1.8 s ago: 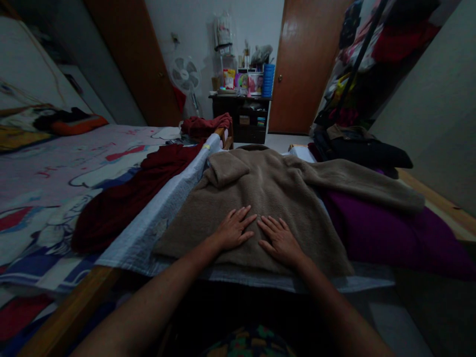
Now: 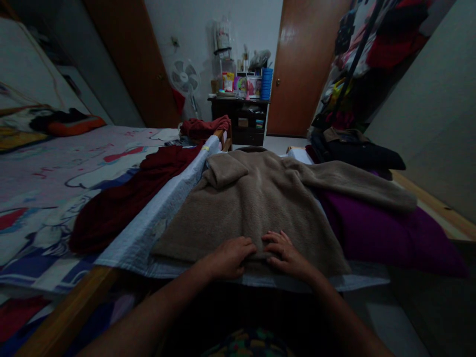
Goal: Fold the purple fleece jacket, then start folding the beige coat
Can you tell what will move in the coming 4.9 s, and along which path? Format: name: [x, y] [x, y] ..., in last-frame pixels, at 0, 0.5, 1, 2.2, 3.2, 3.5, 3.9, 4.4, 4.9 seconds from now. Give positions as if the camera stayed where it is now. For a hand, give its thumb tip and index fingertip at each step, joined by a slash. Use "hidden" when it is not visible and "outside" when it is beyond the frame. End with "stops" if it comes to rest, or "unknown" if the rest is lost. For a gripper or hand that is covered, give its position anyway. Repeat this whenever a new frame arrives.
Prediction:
left hand: [245, 266]/[253, 260] [253, 262]/[257, 259] [261, 266]/[255, 259] [235, 204]/[230, 192] [265, 197]/[261, 188] [267, 179]/[264, 176] [270, 184]/[265, 176] stops
right hand: [268, 261]/[262, 255] [270, 250]/[265, 250] [283, 233]/[284, 219] [273, 194]/[278, 186] [286, 170]/[285, 171] [303, 166]/[310, 168] [307, 168]/[309, 167] [297, 160]/[295, 156] [275, 166]/[284, 165]

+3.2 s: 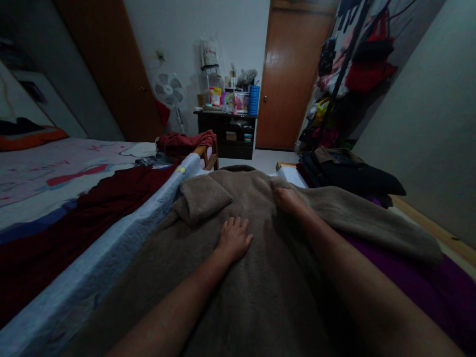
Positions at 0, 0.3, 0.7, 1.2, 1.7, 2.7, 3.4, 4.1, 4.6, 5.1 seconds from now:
beige fleece coat: [245, 238] [245, 237] [244, 232] [242, 228] [241, 228] [240, 226] [243, 231] stops
left hand: [253, 234]/[248, 221] [255, 209]/[252, 204] [259, 213]/[253, 202] [261, 215]/[257, 203] [260, 215]/[257, 203] [260, 215]/[256, 203] [261, 217]/[260, 206] [306, 225]/[298, 211] stops
right hand: [278, 197]/[277, 198] [297, 192]/[304, 193] [301, 193]/[303, 192] [289, 184]/[287, 179] [265, 189]/[275, 187] [258, 185]/[264, 180] [291, 209]/[286, 201] [315, 190]/[313, 193] [300, 197]/[297, 195] [291, 187]/[297, 183]

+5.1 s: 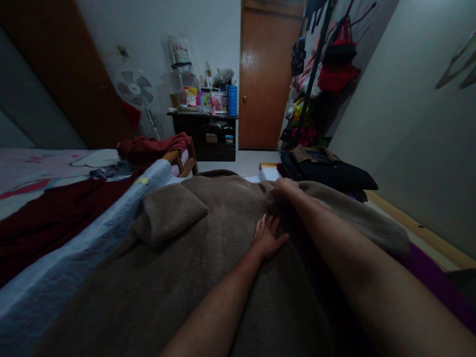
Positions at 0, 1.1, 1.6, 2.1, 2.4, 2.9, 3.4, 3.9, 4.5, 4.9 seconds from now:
beige fleece coat: [221, 247] [221, 240] [222, 240] [223, 244] [223, 241] [220, 238] [216, 239] [215, 239] [218, 237] [223, 234]
left hand: [289, 235]/[279, 218] [291, 235]/[282, 217] [291, 236]/[282, 217] [285, 244]/[284, 225] [220, 229]/[222, 218] [180, 217]/[162, 198] [125, 178]/[124, 166] [181, 215]/[191, 207] [203, 201]/[199, 192] [198, 188]/[193, 184]
right hand: [270, 191]/[277, 186] [276, 178]/[278, 176] [279, 190]/[281, 185] [247, 201]/[246, 197] [245, 207]/[251, 199] [223, 210]/[229, 203] [224, 210]/[229, 203] unknown

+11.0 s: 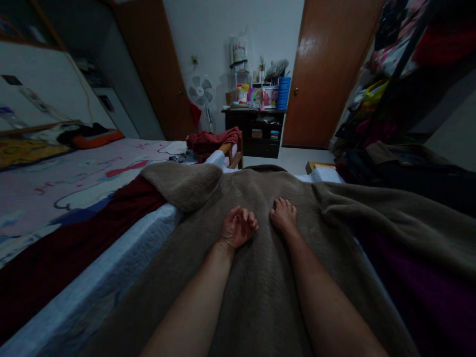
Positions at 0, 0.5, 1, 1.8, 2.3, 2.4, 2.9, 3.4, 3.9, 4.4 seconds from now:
left hand: [240, 205]/[242, 220] [245, 194]/[249, 210] [253, 197]/[257, 213] [251, 201]/[252, 204] [251, 207]/[253, 215] [249, 211]/[250, 221] [257, 234]/[259, 225] [261, 240]/[262, 225] [255, 240]/[264, 230] [268, 286]/[272, 258]
right hand: [273, 209]/[275, 201] [273, 209]/[275, 200] [274, 209]/[275, 201] [273, 209]/[275, 201] [273, 209]/[275, 201] [273, 209]/[274, 201] [261, 208]/[259, 198] [259, 214]/[259, 203] [260, 247]/[262, 228] [291, 275]/[298, 255]

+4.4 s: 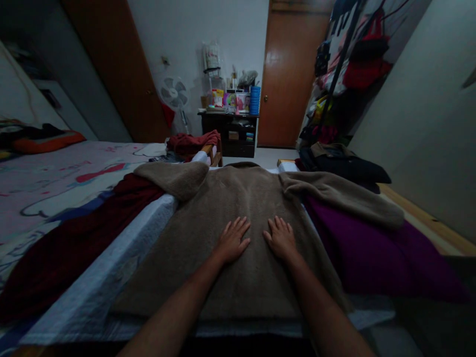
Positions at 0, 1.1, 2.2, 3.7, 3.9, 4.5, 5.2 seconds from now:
left hand: [249, 240]/[251, 224] [250, 241]/[249, 223] [243, 231]/[245, 221] [243, 250]/[248, 239] [241, 252]/[248, 245] [251, 268]/[256, 250] [251, 248]/[255, 236]
right hand: [263, 232]/[268, 221] [294, 204]/[293, 204] [269, 215]/[275, 207] [257, 246]/[254, 234] [266, 246]/[262, 234] [259, 252]/[255, 241] [271, 253]/[270, 239]

